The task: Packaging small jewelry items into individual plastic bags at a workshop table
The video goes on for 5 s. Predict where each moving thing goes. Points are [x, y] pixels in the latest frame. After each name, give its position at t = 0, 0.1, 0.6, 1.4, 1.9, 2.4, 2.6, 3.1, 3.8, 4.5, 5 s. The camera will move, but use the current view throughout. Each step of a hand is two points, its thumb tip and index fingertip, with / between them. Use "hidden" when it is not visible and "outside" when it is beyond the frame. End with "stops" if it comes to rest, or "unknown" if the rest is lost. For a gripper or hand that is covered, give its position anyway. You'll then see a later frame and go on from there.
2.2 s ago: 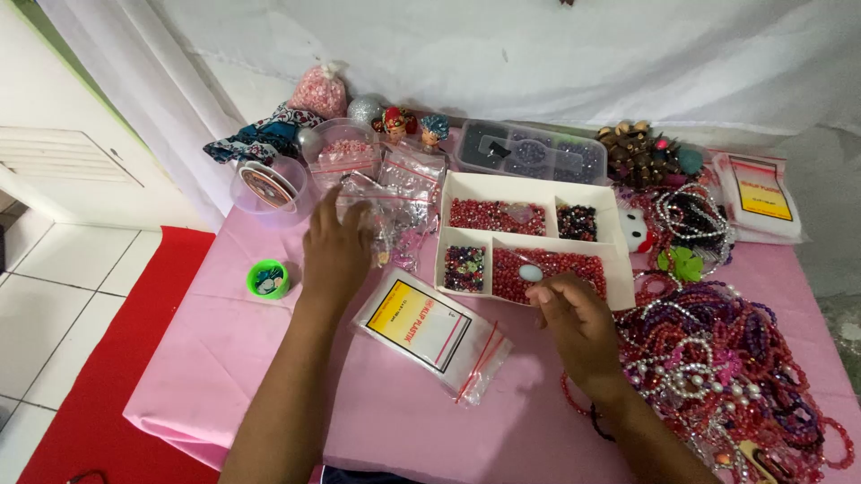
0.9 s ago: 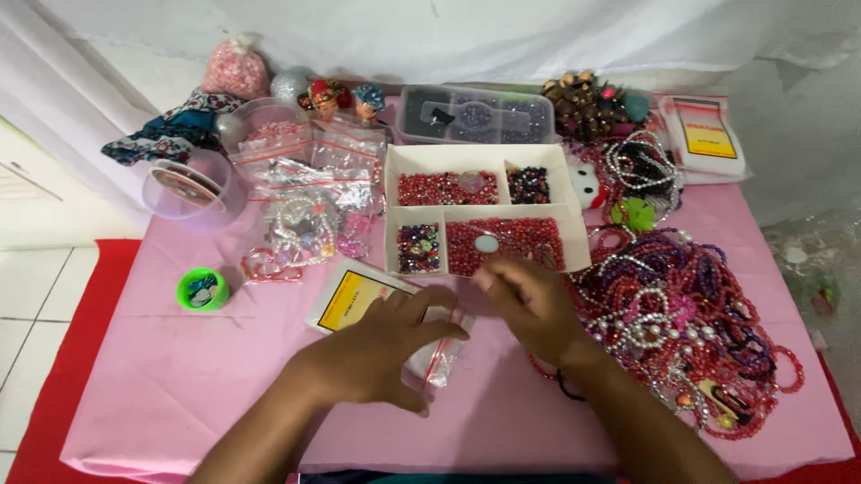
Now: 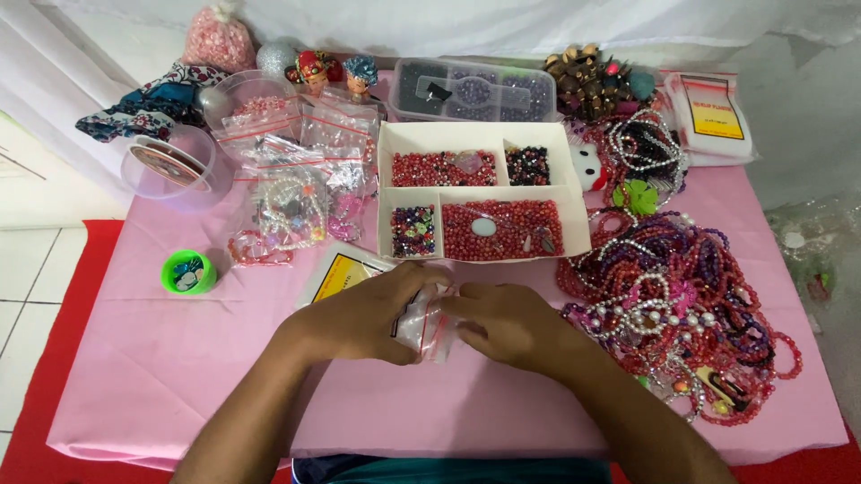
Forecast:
clear zip bag with red seal: hidden hidden hidden hidden hidden [434, 313] [442, 303] [453, 249] [457, 240] [444, 251] [457, 264]
left hand: [419, 360]/[447, 276] [420, 362]/[450, 282] [418, 370]/[447, 293] [417, 366]/[444, 289] [413, 366]/[441, 290] [415, 363]/[440, 287] [413, 362]/[439, 287] [422, 272]/[432, 257] [401, 234]/[403, 232] [460, 300]/[450, 292] [452, 292]/[445, 301]
right hand: [461, 331]/[436, 311] [463, 330]/[440, 310] [451, 313]/[462, 320] [446, 306]/[455, 307] [450, 326]/[450, 321] [460, 295]/[452, 290] [486, 275]/[471, 272] [522, 246]/[509, 247] [518, 244]/[513, 260] [449, 299]/[473, 316] [460, 296]/[478, 312]

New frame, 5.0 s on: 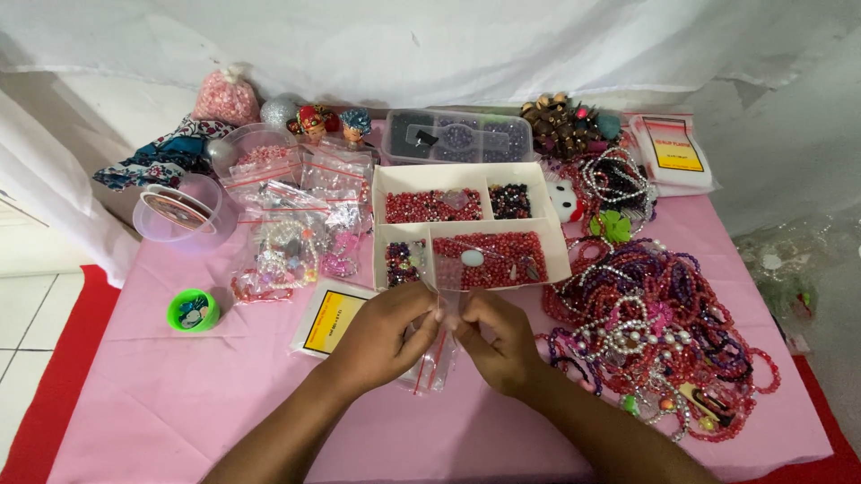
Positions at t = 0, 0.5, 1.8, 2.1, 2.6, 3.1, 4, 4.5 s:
clear zip bag with red seal: [445, 289] [451, 277] [435, 280] [439, 270] [440, 283] [439, 290] [437, 292] [440, 301]
left hand: [442, 314]/[436, 324] [430, 313]/[415, 326] [436, 305]/[431, 308] [424, 291]/[422, 298] [414, 278]/[405, 260] [400, 268]/[382, 226] [402, 275]/[404, 255] [389, 270]/[399, 256]
right hand: [449, 319]/[467, 333] [464, 318]/[452, 331] [445, 315]/[457, 298] [462, 301]/[458, 295] [468, 309]/[437, 284] [451, 328]/[440, 294] [456, 305]/[447, 275] [448, 333]/[448, 287]

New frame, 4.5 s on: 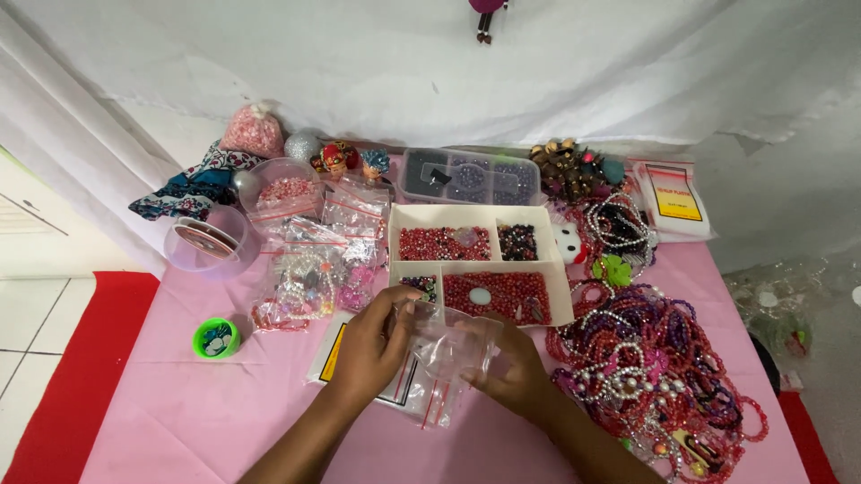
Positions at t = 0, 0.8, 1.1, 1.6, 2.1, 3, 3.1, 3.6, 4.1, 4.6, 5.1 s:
clear zip bag with red seal: [453, 342] [432, 328] [436, 329] [444, 377] [422, 369] [419, 373] [420, 373] [421, 374] [423, 375] [436, 383] [450, 408]
silver bead bracelet with pink flowers: [647, 366] [647, 366] [647, 366] [647, 366] [647, 366] [797, 312] [739, 335] [679, 359] [816, 339] [687, 331] [471, 381]
tangle of pearl bead bracelets: [627, 378] [627, 378] [627, 378] [627, 378] [627, 378] [764, 348] [699, 352] [643, 378] stops
left hand: [408, 310]/[416, 296] [389, 297]/[396, 285] [394, 295]/[385, 274] [445, 385]/[461, 342] [426, 372]/[435, 334] [426, 366]/[430, 327] [427, 367]/[430, 327] [428, 367]/[432, 327] [427, 368]/[431, 329] [445, 374]/[451, 336] [456, 389]/[467, 347]
right hand: [460, 371]/[461, 328] [454, 364]/[463, 314] [459, 367]/[468, 309] [494, 406]/[478, 373] [626, 408]/[628, 345] [802, 311]/[802, 312] [722, 335]/[723, 325] [654, 369]/[649, 343] [814, 309]/[808, 308] [691, 303]/[662, 297] [472, 367]/[468, 359]

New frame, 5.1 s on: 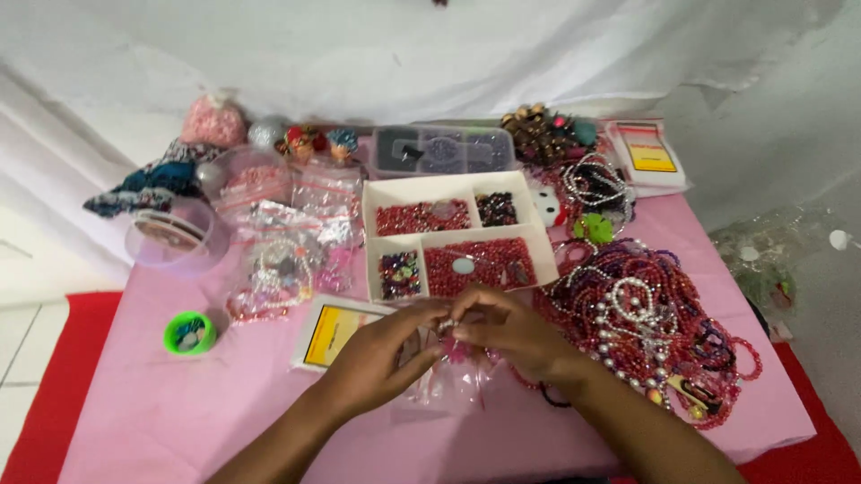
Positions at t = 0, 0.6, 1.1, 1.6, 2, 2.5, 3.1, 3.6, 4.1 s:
clear zip bag with red seal: [441, 379] [436, 388] [457, 380] [464, 408] stops
silver bead bracelet with pink flowers: [457, 343] [433, 342] [448, 349] [450, 355] [436, 352] [436, 323] [429, 308] [434, 316] [437, 316]
left hand: [443, 353]/[451, 310] [416, 321]/[423, 314] [435, 343]/[443, 331] [439, 343]/[449, 328] [421, 323]/[428, 317] [396, 301]/[408, 305] [365, 289]/[388, 285] [372, 292]/[396, 307] [376, 292]/[393, 303]
right hand: [458, 332]/[454, 324] [455, 348]/[444, 324] [456, 331]/[452, 332] [458, 338]/[455, 334] [449, 379]/[442, 343] [466, 321]/[455, 319] [482, 303]/[468, 284] [475, 313]/[457, 281] [486, 301]/[475, 294]

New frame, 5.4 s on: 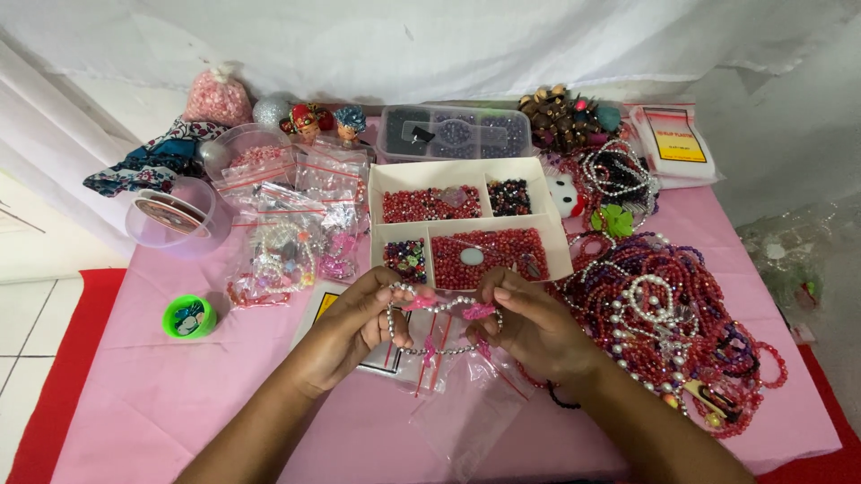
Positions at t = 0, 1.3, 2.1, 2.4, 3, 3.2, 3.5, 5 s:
clear zip bag with red seal: [468, 409] [468, 409] [468, 409] [468, 409] [468, 409] [468, 409] [461, 401] [427, 347]
silver bead bracelet with pink flowers: [444, 323] [451, 330] [443, 311] [460, 347] [507, 303] [523, 298] [529, 294] [473, 330]
left hand: [385, 288]/[402, 288] [383, 299]/[407, 271] [410, 323]/[422, 313] [429, 350]/[440, 346] [461, 358]/[455, 329] [481, 412]/[466, 341] [464, 368]/[475, 345] [436, 332]/[417, 331]
right hand: [495, 295]/[485, 295] [505, 281]/[489, 279] [470, 319]/[466, 313] [440, 375]/[433, 323] [521, 287]/[499, 295] [523, 282]/[502, 291] [534, 281]/[514, 275] [473, 315]/[477, 311]

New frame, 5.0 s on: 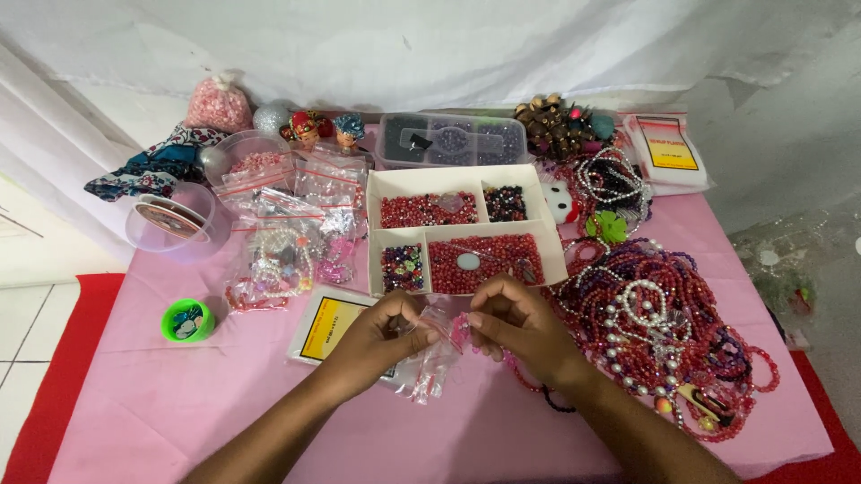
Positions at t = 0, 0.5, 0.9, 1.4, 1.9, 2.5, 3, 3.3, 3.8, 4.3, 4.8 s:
clear zip bag with red seal: [425, 350] [427, 351] [430, 357] [433, 354] [426, 343] [429, 343] [434, 346] [434, 346] [418, 331] [422, 335] [425, 346]
silver bead bracelet with pink flowers: [471, 333] [470, 323] [465, 330] [457, 332] [453, 320] [451, 315] [450, 319] [447, 322] [454, 327] [469, 315] [470, 328]
left hand: [434, 335]/[416, 334] [436, 337]/[415, 334] [441, 341]/[425, 337] [444, 344]/[450, 322] [425, 323]/[424, 318] [432, 322]/[439, 301] [434, 324]/[444, 301] [439, 332]/[449, 311] [418, 306]/[425, 292] [425, 318]/[432, 292] [438, 338]/[448, 310]
right hand: [470, 318]/[474, 314] [473, 312]/[479, 313] [465, 326]/[471, 329] [463, 336]/[465, 333] [457, 340]/[456, 307] [464, 319]/[446, 299] [465, 318]/[447, 308] [463, 329]/[442, 315] [451, 346]/[444, 301] [479, 306]/[467, 291] [470, 313]/[471, 301]

